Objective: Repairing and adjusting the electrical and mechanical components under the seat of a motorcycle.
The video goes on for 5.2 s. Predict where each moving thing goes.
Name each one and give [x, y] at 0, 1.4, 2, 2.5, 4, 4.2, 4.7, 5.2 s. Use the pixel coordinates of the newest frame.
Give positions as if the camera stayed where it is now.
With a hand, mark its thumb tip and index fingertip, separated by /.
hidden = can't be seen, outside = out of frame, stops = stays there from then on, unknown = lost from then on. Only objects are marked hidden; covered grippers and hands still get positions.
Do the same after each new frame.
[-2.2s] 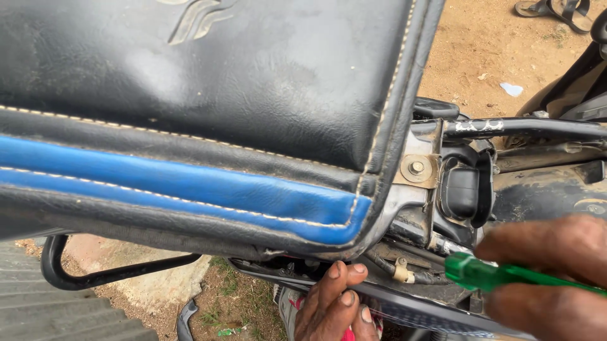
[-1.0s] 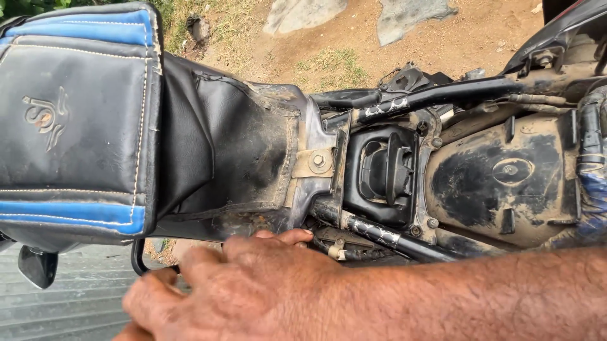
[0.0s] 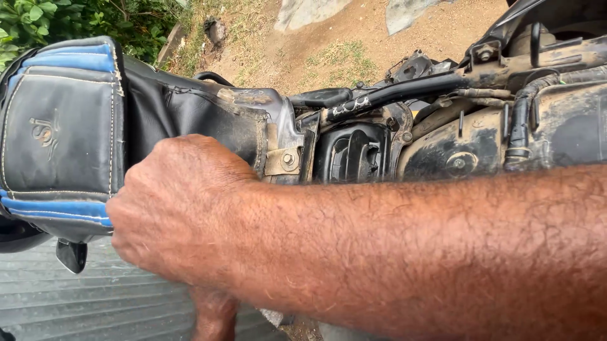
green-handled screwdriver: hidden hidden hidden [240, 132] hidden hidden [378, 81] [415, 50]
red and white striped cloth: [275, 317] [297, 293] [293, 293] [278, 269] [343, 228] [343, 226] [344, 227] [375, 217]
left hand: [260, 257]/[246, 243] [271, 237]/[275, 225] [263, 238]/[259, 226] [291, 145]/[271, 128] [385, 99]/[382, 90] [395, 86]/[387, 72] [411, 87]/[403, 74] [439, 62]/[424, 42]
right hand: [211, 287]/[189, 250] [199, 242]/[194, 223] [208, 259]/[211, 234] [164, 116]/[108, 22] [351, 83]/[367, 30] [355, 51]/outside [375, 78]/[383, 47] outside/[432, 11]

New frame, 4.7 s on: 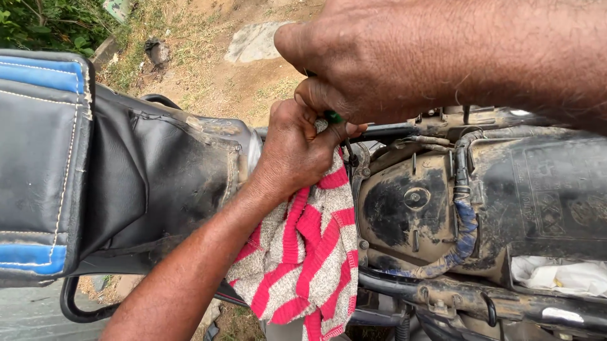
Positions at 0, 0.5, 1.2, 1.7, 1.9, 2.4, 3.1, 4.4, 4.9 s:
green-handled screwdriver: [333, 117] [361, 94] [345, 103] [348, 85] [356, 101] [347, 95] hidden hidden hidden
red and white striped cloth: [302, 248] [327, 239] [313, 240] [315, 236] [315, 235] [312, 237] [238, 332] hidden hidden
left hand: [359, 123]/[353, 112] [379, 106]/[368, 88] [371, 122]/[352, 112] [369, 127]/[365, 107] [377, 130]/[359, 111] [369, 128]/[371, 109] outside/[256, 283] unknown
right hand: [331, 114]/[338, 88] [364, 28]/[375, 66] [332, 92]/[328, 79] [358, 108]/[336, 93] [358, 87]/[386, 65] [348, 124]/[317, 88] [291, 312]/[233, 258] unknown

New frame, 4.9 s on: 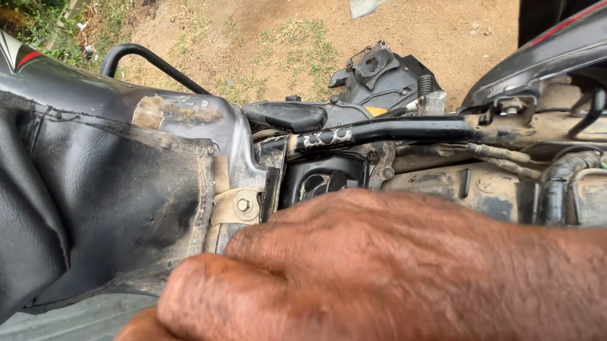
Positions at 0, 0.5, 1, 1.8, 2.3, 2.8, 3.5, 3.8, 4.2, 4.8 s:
green-handled screwdriver: hidden [216, 322] [309, 297] [333, 304] [320, 248] hidden hidden hidden hidden hidden
red and white striped cloth: hidden outside outside outside [302, 340] outside [255, 295] [270, 317] [280, 316] outside
left hand: [259, 264]/[270, 276] [329, 283]/[322, 279] [347, 285]/[344, 278] [381, 291]/[368, 263] [379, 270]/[362, 241] [356, 283]/[358, 244] [371, 282]/[350, 267] [383, 296]/[373, 291] [384, 326]/[379, 286] [338, 314]/[306, 273]

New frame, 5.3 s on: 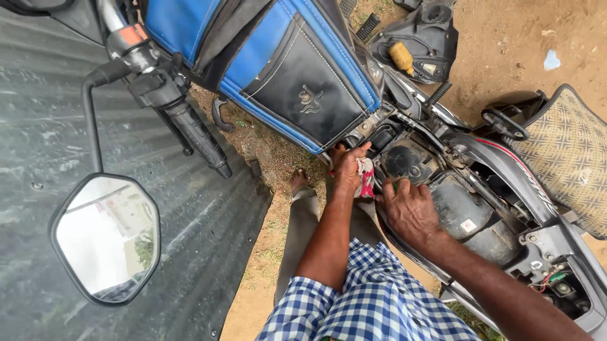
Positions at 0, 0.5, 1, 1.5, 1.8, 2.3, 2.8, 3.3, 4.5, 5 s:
green-handled screwdriver: hidden hidden hidden [416, 118] [413, 115] [407, 113] [393, 115] hidden [398, 96] [402, 96]
left hand: [364, 153]/[344, 134] [357, 154]/[327, 137] [355, 140]/[340, 134] [355, 144]/[342, 135] [357, 143]/[346, 140] [360, 144]/[346, 142] [362, 141]/[356, 140] [367, 145]/[356, 143] [365, 150]/[359, 151] [360, 156]/[344, 146]
right hand: [381, 201]/[389, 187] [383, 203]/[387, 183] [400, 194]/[400, 185] [417, 128]/[422, 120] [414, 126]/[418, 118] [407, 123]/[413, 115] [396, 106]/[393, 119] [406, 111]/[398, 90] [398, 104]/[406, 92] [399, 106]/[407, 83]

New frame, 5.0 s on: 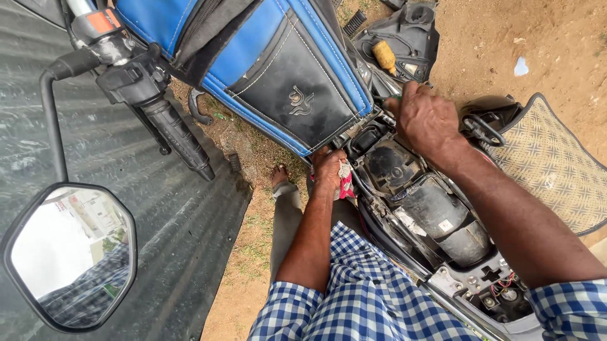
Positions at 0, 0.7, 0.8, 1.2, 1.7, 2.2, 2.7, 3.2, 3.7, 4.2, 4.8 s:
green-handled screwdriver: [391, 101] [396, 102] [394, 100] [422, 122] [352, 202] [338, 196] [342, 189] [348, 182] [340, 194] [369, 197] [353, 186]
red and white striped cloth: [344, 180] [344, 181] [343, 179] [342, 181] [336, 178] [330, 178] [328, 176] [329, 185] [333, 186] [343, 179] [353, 181]
left hand: [344, 157]/[329, 147] [341, 152]/[326, 155] [341, 152]/[326, 154] [339, 154]/[329, 144] [330, 144]/[327, 145] [330, 152]/[329, 148] [327, 158]/[326, 144] [326, 158]/[324, 151] [333, 166]/[329, 150] [340, 158]/[336, 146] [351, 168]/[339, 149]
right hand: [388, 112]/[396, 88] [399, 109]/[407, 99] [405, 110]/[399, 101] [433, 126]/[428, 122] [359, 211]/[362, 206] [340, 203]/[336, 199] [340, 183]/[334, 187] [364, 182]/[357, 176] [341, 199]/[341, 193] [367, 208]/[373, 201] [357, 193]/[362, 194]

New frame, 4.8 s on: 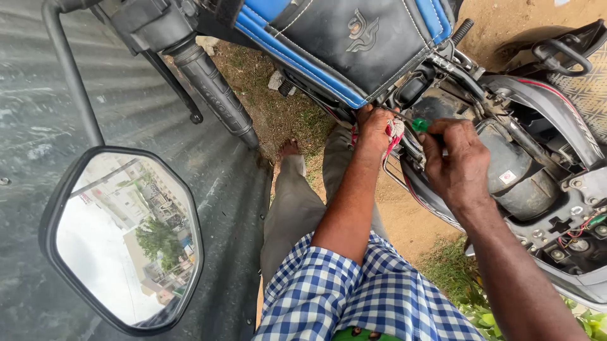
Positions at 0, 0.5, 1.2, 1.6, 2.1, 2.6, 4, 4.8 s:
green-handled screwdriver: [419, 125] [426, 128] [391, 113] [380, 107] [374, 105] [368, 102] [374, 110] hidden
red and white striped cloth: [393, 134] [389, 133] [389, 136] [384, 145] [354, 129] [354, 131] [362, 133] [362, 131]
left hand: [391, 117]/[372, 99] [387, 115]/[365, 84] [383, 108]/[368, 84] [391, 102]/[375, 81] [385, 103]/[373, 86] [382, 99]/[374, 86] [380, 91]/[378, 77] [378, 96]/[385, 92]
right hand: [425, 133]/[433, 132] [431, 134]/[444, 130] [395, 132]/[397, 110] [391, 128]/[392, 110] [371, 121]/[378, 98] [377, 126]/[366, 109] [365, 110]/[389, 101] [374, 93]/[375, 101]

